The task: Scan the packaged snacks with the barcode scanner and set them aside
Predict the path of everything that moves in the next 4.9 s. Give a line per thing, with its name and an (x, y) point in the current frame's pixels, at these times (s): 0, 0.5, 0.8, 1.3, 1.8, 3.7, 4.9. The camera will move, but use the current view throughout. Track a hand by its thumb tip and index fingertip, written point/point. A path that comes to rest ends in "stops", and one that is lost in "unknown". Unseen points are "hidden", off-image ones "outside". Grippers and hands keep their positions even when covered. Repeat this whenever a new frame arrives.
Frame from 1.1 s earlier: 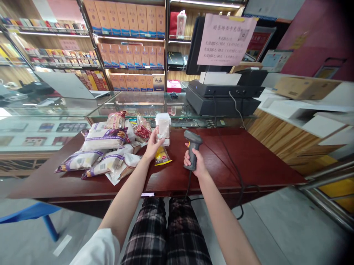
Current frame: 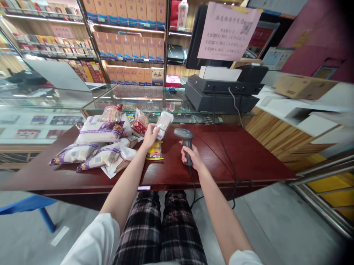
dark gray barcode scanner: (186, 144) (185, 143) (183, 139) (182, 140) (184, 140) (229, 142) (209, 142)
small white snack packet: (163, 124) (166, 129) (166, 127) (166, 128) (164, 129) (206, 135) hidden
left hand: (159, 127)/(158, 125) (162, 124)/(162, 130) (162, 121)/(160, 129) (160, 123)/(159, 130) (160, 123)/(159, 130) (205, 134)/(204, 130) (168, 147)/(159, 142)
right hand: (184, 145)/(181, 141) (183, 146)/(181, 143) (180, 139)/(177, 138) (179, 141)/(178, 140) (180, 142)/(179, 141) (231, 141)/(223, 139) (208, 141)/(204, 142)

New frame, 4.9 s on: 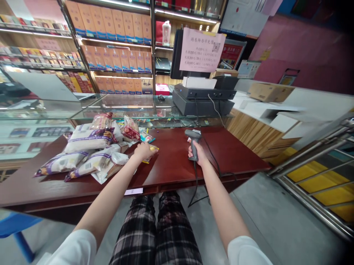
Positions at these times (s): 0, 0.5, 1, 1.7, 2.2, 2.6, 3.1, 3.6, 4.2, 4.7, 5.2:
dark gray barcode scanner: (194, 142) (172, 135) (170, 136) (166, 140) (166, 140) (173, 137) (205, 140) (212, 141) (208, 138) (182, 139) (187, 136)
yellow snack packet: (150, 152) (146, 132) (147, 133) (143, 128) (143, 129) (150, 127) (179, 128) (191, 135) (193, 133) stops
red and clear snack bag: (131, 130) (131, 130) (131, 130) (131, 130) (131, 130) (131, 130) (131, 130) (131, 130) (131, 130) (130, 128) (142, 114)
left hand: (158, 151)/(149, 146) (139, 126)/(149, 126) (139, 128)/(148, 127) (141, 130)/(139, 130) (142, 130)/(139, 127) (149, 129)/(148, 125) (178, 132)/(178, 127) (192, 143)/(190, 136) (178, 136)/(179, 128) (136, 126)/(131, 127) (142, 122)/(135, 115)
right hand: (193, 141)/(190, 143) (169, 133)/(167, 135) (170, 135)/(166, 136) (163, 140)/(161, 141) (162, 141)/(162, 142) (170, 137)/(169, 136) (200, 139)/(200, 139) (208, 140)/(206, 138) (203, 138)/(204, 138) (178, 139)/(176, 136) (183, 138)/(181, 135)

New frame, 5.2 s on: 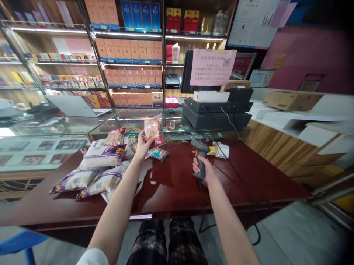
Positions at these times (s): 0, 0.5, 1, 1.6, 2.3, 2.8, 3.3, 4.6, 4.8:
dark gray barcode scanner: (201, 155) (196, 157) (195, 157) (191, 159) (193, 159) (207, 158) (222, 157) (186, 151) (184, 153)
red and clear snack bag: (153, 130) (158, 145) (158, 146) (161, 151) (161, 151) (176, 148) (197, 151) stops
blue snack packet: (159, 154) (159, 154) (159, 154) (159, 154) (159, 154) (159, 154) (159, 154) (151, 144) (154, 144)
left hand: (153, 139)/(146, 131) (150, 147)/(161, 146) (151, 149)/(159, 145) (152, 150)/(161, 148) (153, 150)/(161, 147) (174, 153)/(172, 148) (202, 158)/(197, 148) (146, 145)/(149, 143) (149, 144)/(152, 143)
right hand: (197, 156)/(194, 152) (193, 159)/(190, 154) (191, 159)/(188, 155) (187, 162)/(185, 160) (189, 161)/(186, 158) unknown

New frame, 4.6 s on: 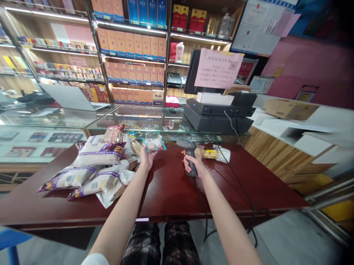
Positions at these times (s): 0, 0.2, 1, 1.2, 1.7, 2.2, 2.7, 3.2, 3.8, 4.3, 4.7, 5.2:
dark gray barcode scanner: (189, 154) (186, 156) (184, 160) (183, 160) (189, 156) (206, 153) (208, 153) (207, 153) (200, 155) (192, 158) (192, 158) (205, 154)
blue snack packet: (154, 144) (157, 144) (161, 149) (161, 149) (162, 149) (186, 156) (196, 155) (192, 156) stops
clear snack packet with yellow edges: (149, 144) (149, 144) (149, 144) (149, 144) (149, 144) (149, 144) (149, 144) (153, 145) (164, 135) (168, 140) (170, 141) (182, 148)
left hand: (146, 145)/(150, 142) (150, 144)/(153, 143) (163, 150)/(161, 145) (162, 151)/(161, 145) (163, 151)/(162, 146) (184, 160)/(186, 152) (192, 163)/(194, 153) (157, 148)/(154, 143) (165, 141)/(159, 134) (167, 146)/(166, 137) (167, 147)/(168, 138) (184, 150)/(176, 146)
right hand: (187, 156)/(185, 154) (183, 158)/(181, 155) (181, 161)/(178, 161) (180, 162)/(178, 162) (187, 158)/(183, 156) (203, 151)/(204, 156) (206, 151)/(206, 156) (205, 152)/(204, 157) (196, 154)/(196, 155) (189, 159)/(186, 158) (188, 159)/(188, 160) (202, 152)/(202, 153)

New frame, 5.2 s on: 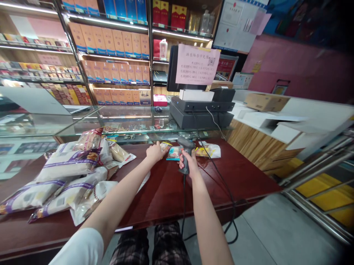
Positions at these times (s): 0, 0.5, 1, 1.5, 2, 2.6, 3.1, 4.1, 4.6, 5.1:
dark gray barcode scanner: (186, 152) (187, 151) (185, 152) (182, 154) (181, 155) (177, 155) (177, 155) (176, 156) (177, 155) (173, 158)
long white and clear biscuit packet: (93, 201) (93, 201) (93, 201) (88, 192) (111, 162) (134, 164) (137, 165) (128, 152) stops
left hand: (168, 150)/(159, 146) (169, 156)/(168, 151) (164, 160)/(166, 151) (117, 183)/(120, 179) (130, 144)/(133, 142) (141, 156)/(144, 150) (144, 163)/(144, 150) (132, 152)/(140, 152) stops
right hand: (182, 150)/(183, 151) (183, 150)/(185, 152) (181, 151)/(182, 153) (177, 153)/(179, 153) (175, 154)/(177, 155) (173, 155)/(175, 156) (173, 156)/(174, 155) (173, 156)/(174, 157) (174, 156)/(174, 158) (172, 159)/(168, 159)

